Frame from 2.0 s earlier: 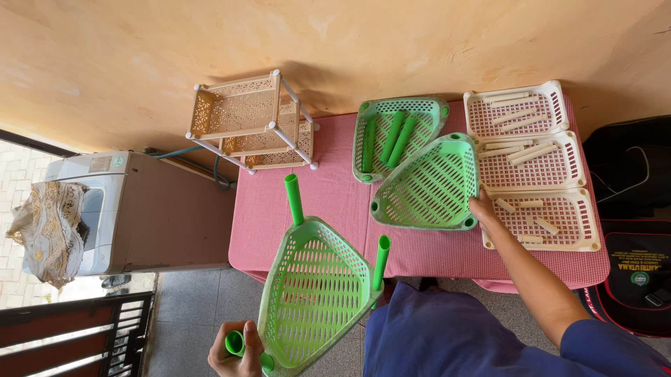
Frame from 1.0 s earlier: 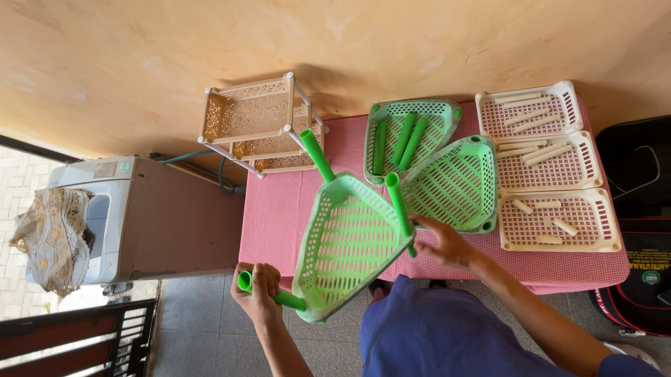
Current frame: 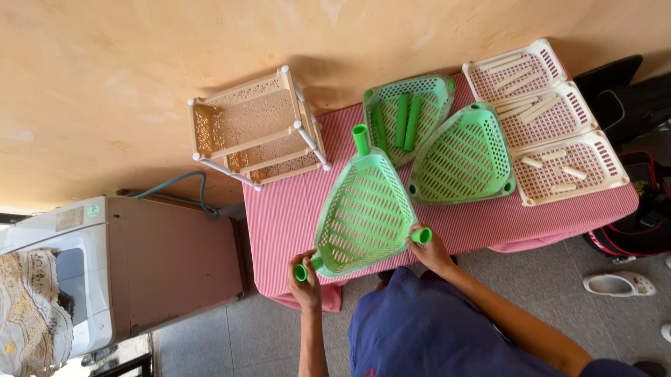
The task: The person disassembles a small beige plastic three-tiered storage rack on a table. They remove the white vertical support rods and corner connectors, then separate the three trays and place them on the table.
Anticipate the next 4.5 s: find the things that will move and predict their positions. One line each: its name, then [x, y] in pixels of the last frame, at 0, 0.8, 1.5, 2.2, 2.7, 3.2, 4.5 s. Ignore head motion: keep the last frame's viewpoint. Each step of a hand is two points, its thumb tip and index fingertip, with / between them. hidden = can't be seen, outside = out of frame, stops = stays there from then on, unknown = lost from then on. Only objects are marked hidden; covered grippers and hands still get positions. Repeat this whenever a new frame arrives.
green triangular basket tray: [364, 218] [347, 223] [344, 224] [349, 223] [344, 220] [351, 220] [311, 236]
long green tube: [420, 236] [397, 243] [395, 246] [398, 246] [397, 209] [463, 188] [453, 162]
long green tube: [361, 140] [349, 152] [351, 153] [353, 153] [353, 147] [355, 148] [349, 194]
long green tube: [305, 270] [286, 260] [291, 263] [296, 265] [295, 260] [297, 260] [237, 227]
left hand: [307, 259]/[306, 255] [287, 245]/[275, 238] [391, 246]/[386, 220] [393, 245]/[390, 219] [401, 250]/[387, 221] [402, 248]/[387, 218] [343, 256]/[341, 248]
right hand: [407, 240]/[411, 232] [387, 253]/[394, 243] [383, 248]/[390, 243] [388, 246]/[395, 244] [380, 220]/[386, 220] [442, 194]/[449, 206] [413, 203]/[419, 185]

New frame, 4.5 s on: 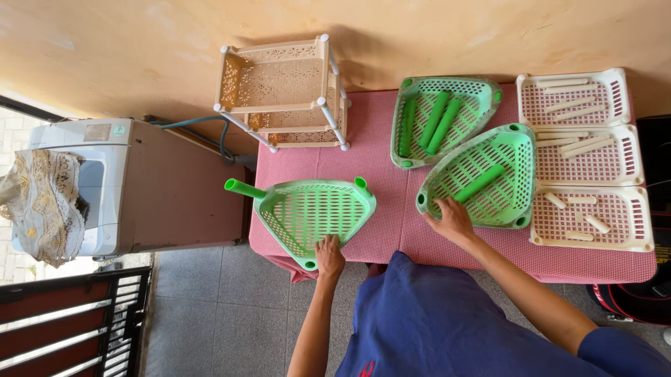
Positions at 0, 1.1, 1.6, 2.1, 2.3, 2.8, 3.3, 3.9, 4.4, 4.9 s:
green triangular basket tray: [312, 218] [329, 213] [333, 210] [335, 209] [336, 212] [338, 204] [332, 210] [325, 218] [322, 226] [324, 216]
long green tube: [362, 187] [397, 227] [399, 231] [398, 228] [404, 223] [476, 193] [479, 206] stops
long green tube: [244, 190] [281, 150] [291, 147] [295, 146] [294, 148] [299, 141] [300, 145] [311, 148] [357, 168] [372, 224]
left hand: [337, 246]/[338, 238] [364, 250]/[380, 236] [380, 250]/[378, 221] [379, 249]/[380, 222] [379, 249]/[380, 223] [373, 243]/[382, 232] [345, 245]/[325, 230] [309, 251]/[288, 242] [285, 227]/[273, 207] [298, 193]/[291, 174]
right hand: [421, 217]/[434, 201] [379, 223]/[382, 223] [383, 229]/[386, 229] [382, 225]/[385, 225] [385, 215]/[386, 219] [452, 189]/[451, 200] [461, 187]/[458, 194] [364, 225]/[371, 216] [369, 207]/[386, 188] [372, 219]/[378, 219]

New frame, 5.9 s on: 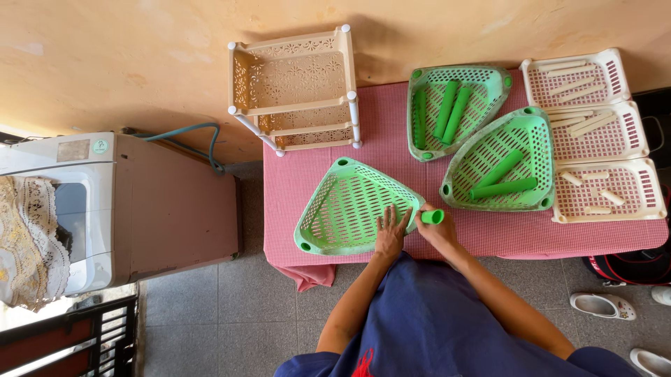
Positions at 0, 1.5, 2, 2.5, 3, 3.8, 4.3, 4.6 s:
green triangular basket tray: [352, 209] [386, 210] [455, 207] [459, 191] [443, 179] [427, 206] [484, 151] [492, 151]
long green tube: [431, 217] [591, 170] stops
short green tube leg: hidden [459, 220] [492, 213] [522, 219] [534, 203] [555, 172] [530, 213] [550, 222]
short green tube leg: hidden [389, 159] [470, 163] [483, 136] [469, 128] [520, 150] [493, 219] [510, 224]
short green tube leg: hidden hidden hidden hidden hidden [477, 236] [532, 76] [539, 91]
left hand: [402, 228]/[409, 205] [427, 244]/[437, 215] [477, 224]/[461, 208] [485, 224]/[465, 214] [437, 223]/[417, 213] [349, 278]/[349, 262] [482, 209]/[466, 189] [482, 201]/[461, 205]
right hand: [416, 211]/[420, 211] [473, 195]/[452, 209] [507, 209]/[487, 215] [536, 219]/[512, 211] [541, 206]/[521, 199] [549, 156]/[527, 179] [518, 236]/[506, 237] [525, 238]/[507, 233]

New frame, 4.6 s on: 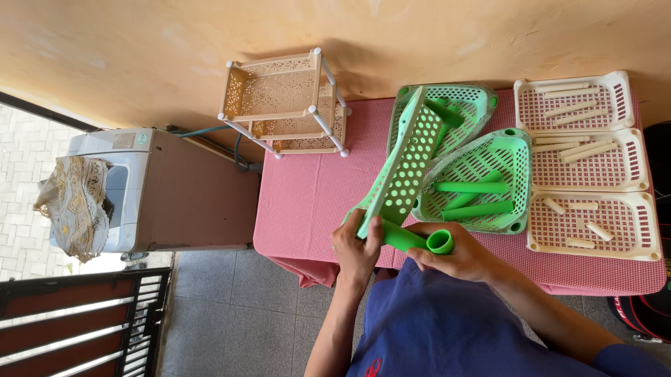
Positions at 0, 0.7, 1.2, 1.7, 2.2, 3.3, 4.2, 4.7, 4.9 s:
green triangular basket tray: [401, 168] [364, 163] [396, 201] [411, 214] [394, 166] [372, 183] [365, 204] [381, 250] [384, 254]
short green tube leg: [440, 242] [513, 221] [432, 213] [420, 234] [380, 190] [357, 226] [337, 233] [348, 255] [353, 255]
short green tube leg: [403, 238] [463, 201] [409, 191] [406, 189] [397, 146] [332, 208] [314, 201] [350, 222] [360, 227]
short green tube leg: [445, 113] [439, 101] hidden hidden hidden hidden [479, 219] [369, 234] [375, 240]
left hand: [378, 212]/[373, 216] [339, 248]/[329, 231] [419, 293]/[389, 270] [411, 325]/[379, 291] [321, 266]/[266, 229] [351, 252]/[366, 237] [334, 256]/[348, 244] [334, 269]/[347, 259] [336, 262]/[349, 254]
right hand: [411, 253]/[402, 246] [475, 215]/[461, 207] [415, 238]/[401, 182] [533, 143]/[508, 141] [500, 194]/[497, 181] [406, 290]/[401, 255] [459, 222]/[473, 215] [404, 227]/[410, 200] [440, 211]/[455, 186]

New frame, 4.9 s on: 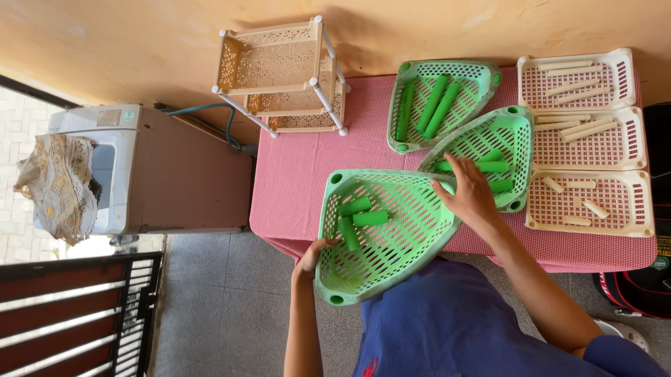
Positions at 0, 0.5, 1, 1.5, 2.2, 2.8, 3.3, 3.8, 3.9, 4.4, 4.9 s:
green triangular basket tray: [380, 230] [393, 217] [389, 233] [397, 230] [392, 237] [380, 224] [366, 207] [392, 214] [397, 213] [392, 217] [373, 219]
short green tube leg: [348, 234] [362, 205] [363, 219] [373, 224] [374, 215] [356, 209] [347, 219] [382, 232] [387, 233] [391, 238] [373, 240]
short green tube leg: [354, 205] [384, 186] [381, 202] [386, 203] [399, 210] [377, 195] [347, 198] [364, 219] [368, 220] [367, 233] [355, 236]
short green tube leg: [370, 218] [390, 204] [388, 218] [396, 217] [398, 225] [381, 211] [363, 205] [375, 210] [379, 211] [373, 220] [364, 222]
left hand: [332, 243]/[344, 235] [345, 197]/[345, 192] [349, 215]/[350, 211] [360, 226]/[361, 222] [359, 209]/[365, 204] [339, 210]/[344, 205] [342, 235]/[341, 228] [392, 257]/[402, 261] [398, 257]/[410, 262] [383, 248]/[394, 255] [340, 249]/[348, 255]
right hand: [433, 184]/[447, 158] [462, 216]/[471, 211] [450, 235]/[468, 233] [446, 237]/[454, 239] [445, 270]/[451, 270] [435, 240]/[449, 238] [398, 217]/[418, 199] [426, 241]/[441, 232] [431, 244]/[444, 233] [434, 227]/[440, 221] [425, 228]/[433, 222]

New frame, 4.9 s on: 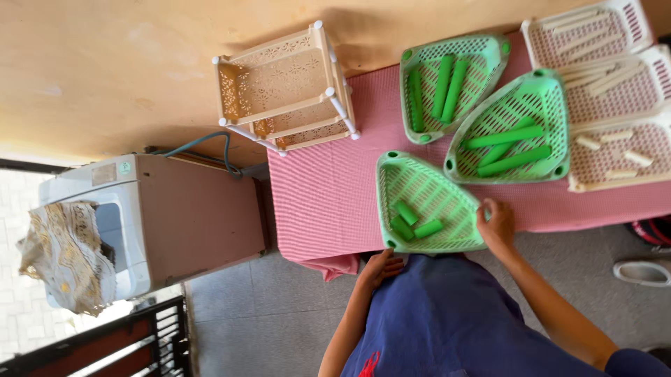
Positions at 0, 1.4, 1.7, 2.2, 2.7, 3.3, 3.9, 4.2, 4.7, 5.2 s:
short green tube leg: [428, 228] [413, 228] stops
beige three-tier storage rack: [283, 89] [283, 89] [283, 89] [283, 89] [299, 81] [290, 188] [291, 209] [294, 214] [294, 216] [252, 204]
left hand: [392, 245]/[398, 250] [296, 240]/[309, 235] [271, 213]/[285, 208] [199, 128]/[213, 117] [204, 124]/[229, 123] [184, 179]/[202, 190] [178, 220]/[204, 230] [182, 230]/[209, 241] [181, 241]/[207, 248] [109, 252]/[129, 248]
right hand: [478, 205]/[485, 198] [275, 240]/[261, 216] [254, 218]/[246, 194] [219, 187]/[218, 157] [324, 85]/[330, 84] [309, 160]/[303, 181] [316, 185]/[314, 208] [317, 183]/[324, 208] [318, 186]/[323, 212] [265, 235]/[279, 245]

